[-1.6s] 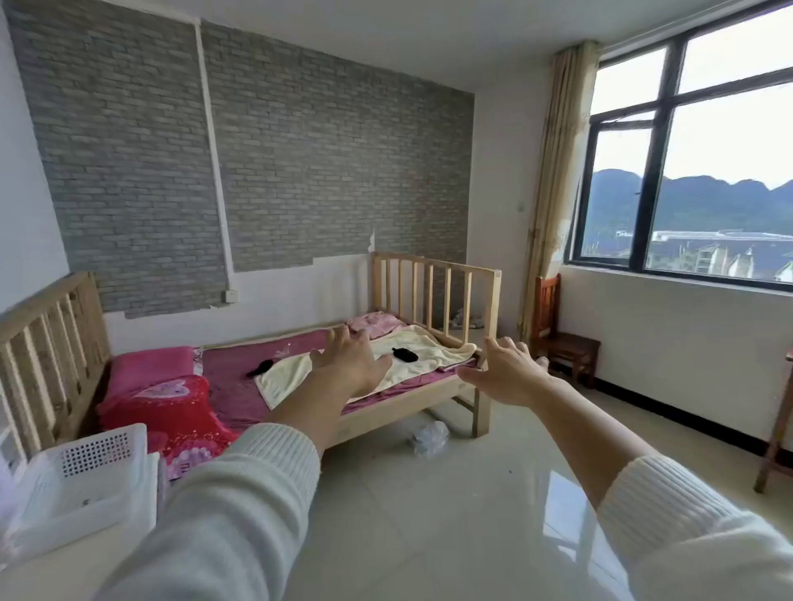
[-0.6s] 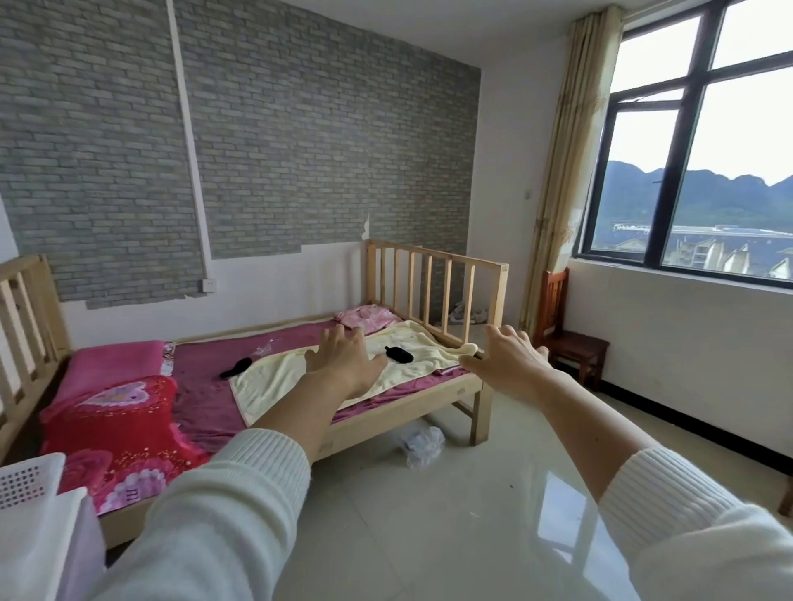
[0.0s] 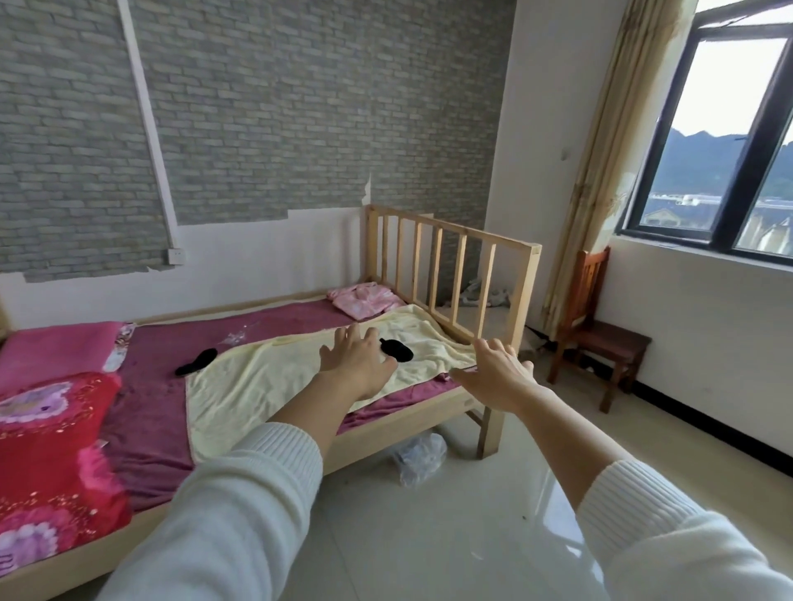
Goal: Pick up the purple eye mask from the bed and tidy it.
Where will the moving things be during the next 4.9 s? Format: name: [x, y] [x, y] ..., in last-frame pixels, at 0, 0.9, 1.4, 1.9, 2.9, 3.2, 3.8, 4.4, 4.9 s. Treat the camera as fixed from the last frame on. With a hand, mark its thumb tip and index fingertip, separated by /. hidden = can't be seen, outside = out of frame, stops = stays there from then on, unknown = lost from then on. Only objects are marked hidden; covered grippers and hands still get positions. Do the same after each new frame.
purple eye mask with black lining: [395, 349] [395, 349] [395, 349] [396, 349] [392, 291] [396, 277] [392, 262] [378, 264] [373, 261]
left hand: [393, 356]/[376, 333] [398, 290]/[392, 286] [389, 326]/[384, 327] [390, 348]/[383, 352] [386, 290]/[382, 288] [394, 278]/[393, 274] [389, 267]/[387, 264] [371, 273]/[371, 269] [368, 271]/[365, 269]
right hand: [447, 369]/[470, 344] [427, 292]/[437, 286] [416, 324]/[423, 323] [406, 352]/[412, 351] [401, 288]/[394, 284] [405, 285]/[394, 280] [402, 273]/[404, 271] [397, 252]/[388, 239] [383, 267]/[380, 263]

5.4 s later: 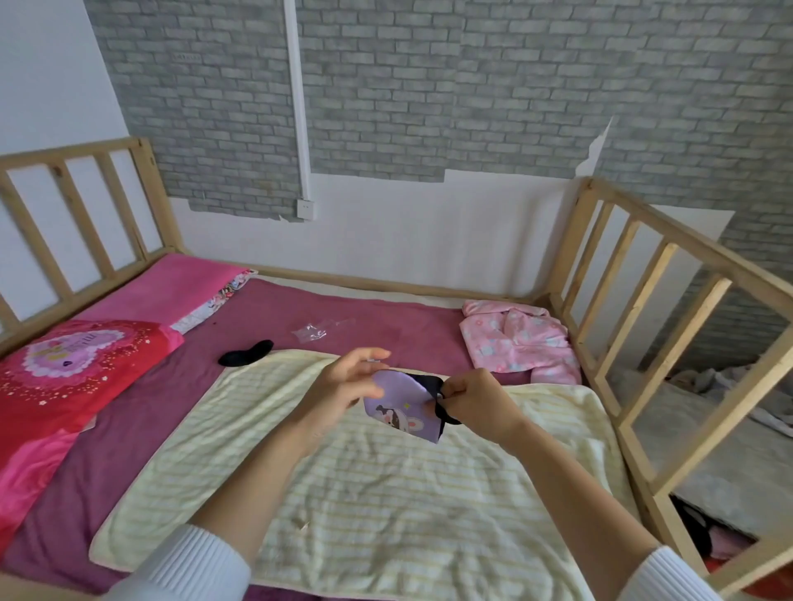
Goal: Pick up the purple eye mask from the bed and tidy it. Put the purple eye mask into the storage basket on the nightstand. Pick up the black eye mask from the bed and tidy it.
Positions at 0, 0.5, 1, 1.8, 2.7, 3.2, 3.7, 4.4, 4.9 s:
purple eye mask with black lining: [405, 404] [372, 400] [138, 453] outside outside outside stops
left hand: [381, 390]/[391, 353] [357, 378]/[377, 364] [123, 452]/[132, 432] outside outside outside [5, 413]/[14, 419] [201, 371]/[203, 375] [226, 365]/[225, 371]
right hand: [434, 405]/[453, 416] [392, 399]/[387, 413] [155, 424]/[164, 450] outside outside outside [79, 407]/[95, 405] [244, 360]/[254, 358] [262, 357]/[262, 361]

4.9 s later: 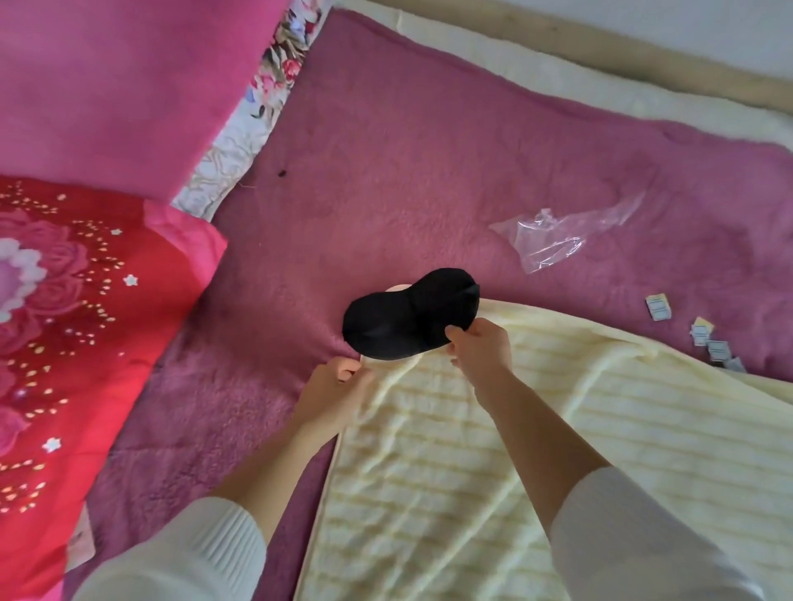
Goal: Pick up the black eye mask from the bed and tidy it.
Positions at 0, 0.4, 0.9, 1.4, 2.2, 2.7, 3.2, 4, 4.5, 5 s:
black eye mask with pale pink side: [411, 316] [404, 438] hidden hidden hidden hidden hidden hidden hidden hidden
left hand: [373, 368]/[369, 373] [362, 453]/[350, 430] unknown
right hand: [453, 332]/[453, 342] [468, 445]/[465, 448] unknown

